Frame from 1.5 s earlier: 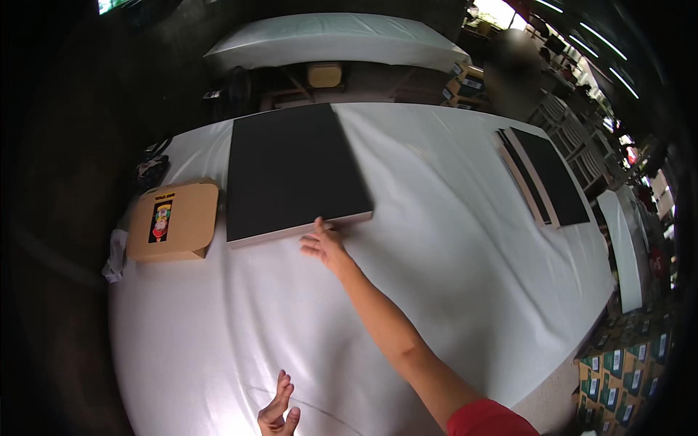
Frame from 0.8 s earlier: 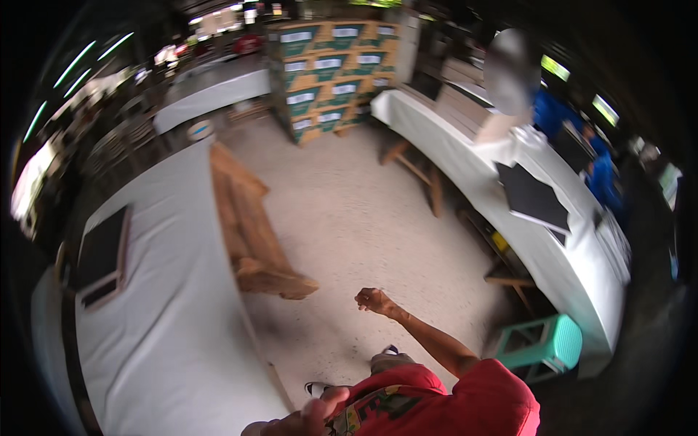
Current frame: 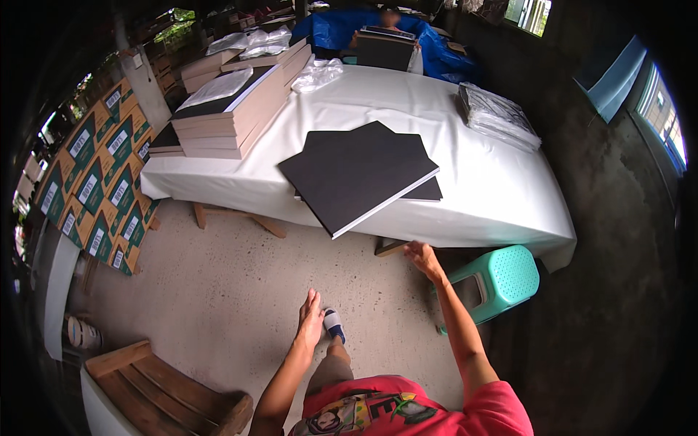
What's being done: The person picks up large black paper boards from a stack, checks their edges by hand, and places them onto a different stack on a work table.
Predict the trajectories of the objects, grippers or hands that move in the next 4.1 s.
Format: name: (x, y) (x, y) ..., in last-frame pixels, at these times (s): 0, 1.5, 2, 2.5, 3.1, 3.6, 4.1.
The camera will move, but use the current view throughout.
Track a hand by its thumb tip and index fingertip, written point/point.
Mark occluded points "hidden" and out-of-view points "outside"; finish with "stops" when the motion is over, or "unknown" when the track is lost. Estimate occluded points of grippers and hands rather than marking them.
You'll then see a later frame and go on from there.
thin stack of black boards: (362, 174) (368, 156) (369, 115) (368, 93) (373, 97) (367, 147) (338, 139)
left hand: (317, 295)/(311, 290) (306, 163)/(297, 160) (267, 148)/(277, 147) (302, 106)/(307, 96) (311, 94)/(304, 104) (319, 126)/(316, 125) (201, 253)/(192, 250)
right hand: (405, 247)/(406, 250) (429, 160)/(433, 180) (443, 130)/(446, 143) (440, 131)/(446, 122) (457, 119)/(461, 133) (435, 153)/(437, 167) (367, 137)/(368, 137)

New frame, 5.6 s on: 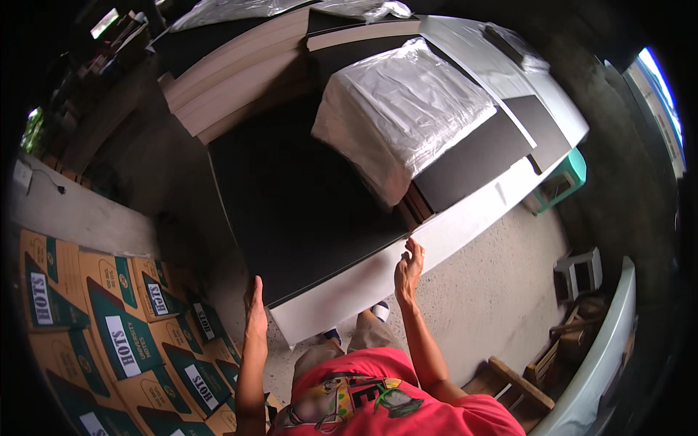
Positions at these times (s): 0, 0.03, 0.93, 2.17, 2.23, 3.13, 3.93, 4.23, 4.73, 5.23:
thick stack of black boards: (300, 216) (300, 216) (296, 241) (491, 294) (516, 292) (587, 131) (594, 110) (608, 109) (612, 113) (609, 115)
left hand: (263, 299)/(253, 277) (264, 296)/(253, 276) (263, 333)/(262, 320) (407, 280)/(398, 271) (431, 283)/(420, 274) (503, 128)/(500, 111) (607, 125)/(608, 112) (609, 119)/(600, 113) (599, 113)/(595, 111) (593, 113)/(590, 110)
right hand: (406, 255)/(407, 236) (406, 253)/(406, 234) (387, 270)/(384, 271) (511, 280)/(511, 276) (535, 282)/(533, 278) (620, 194)/(624, 193) (594, 149)/(595, 141) (593, 150)/(599, 139) (612, 144)/(609, 133) (610, 138)/(609, 128)

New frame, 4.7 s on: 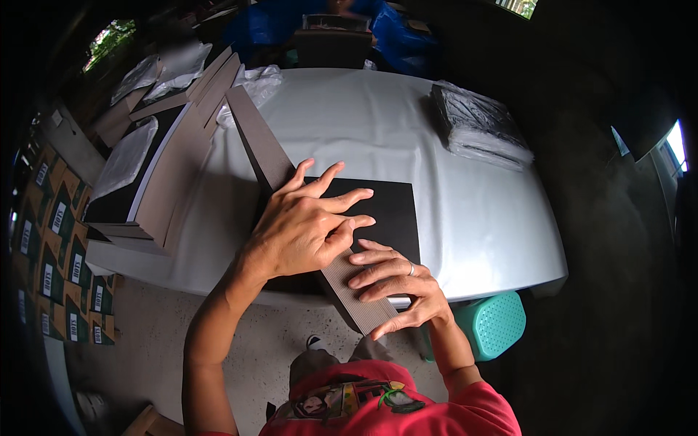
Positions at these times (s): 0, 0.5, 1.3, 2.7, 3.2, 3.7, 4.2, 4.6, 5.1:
thick stack of black boards: (311, 223) (327, 231) (343, 233) (344, 244) (332, 246) (335, 244) (335, 246) (339, 251) (336, 251)
right hand: (377, 341)/(363, 302) (395, 320)/(382, 290) (404, 312)/(394, 277) (385, 311)/(394, 286) (384, 309)/(390, 292) (384, 311)/(390, 291) (381, 318)/(386, 294) (378, 318)/(384, 292) (378, 318)/(381, 299)

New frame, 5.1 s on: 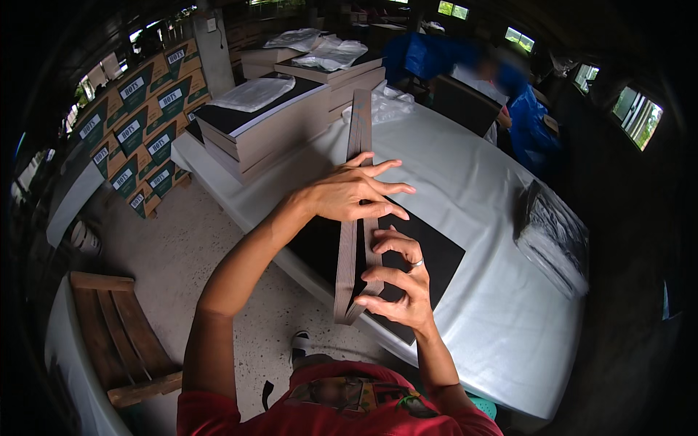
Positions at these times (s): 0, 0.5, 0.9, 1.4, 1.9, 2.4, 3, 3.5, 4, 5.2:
thick stack of black boards: (357, 223) (357, 223) (355, 223) (355, 223) (355, 222) (360, 224) (360, 222) (360, 224) (360, 223) (372, 194)
right hand: (354, 297)/(365, 280) (350, 296)/(364, 277) (351, 294)/(362, 278) (343, 295)/(360, 276) (348, 293)/(360, 276) (345, 296)/(360, 276) (349, 293)/(359, 277) (342, 298)/(358, 275) (341, 295)/(349, 277) (338, 286)/(349, 278)

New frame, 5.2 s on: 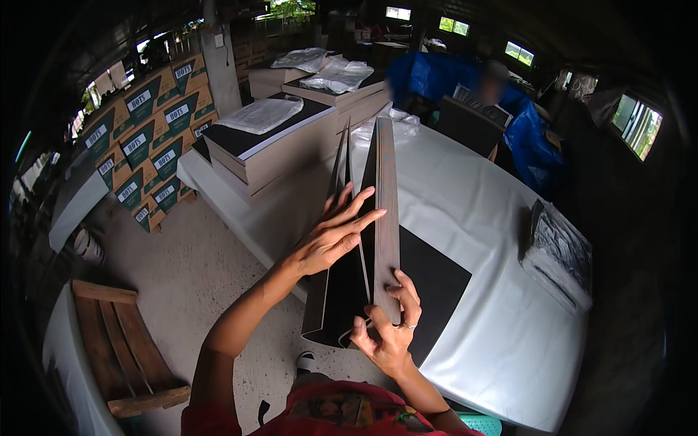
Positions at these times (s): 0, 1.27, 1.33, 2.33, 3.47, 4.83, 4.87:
thick stack of black boards: (385, 229) (436, 214) (440, 215) (401, 259) outside hidden hidden
few black boards: (333, 256) (387, 303) stops
left hand: (359, 236)/(379, 212) (385, 366)/(393, 361) (372, 353)/(386, 338) (350, 170)/(365, 168) outside unknown
right hand: (352, 318)/(364, 312) (502, 270)/(514, 257) (501, 272)/(513, 259) (468, 315)/(474, 321) outside unknown

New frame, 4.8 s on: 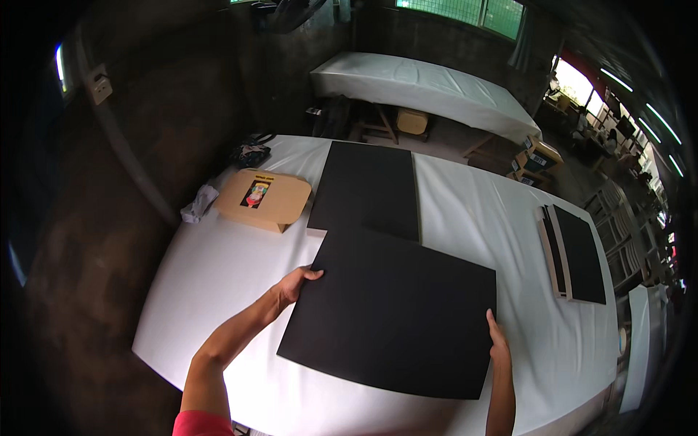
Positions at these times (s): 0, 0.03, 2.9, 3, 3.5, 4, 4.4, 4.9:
right hand: (489, 311)/(484, 320) (487, 300)/(484, 310) outside outside unknown

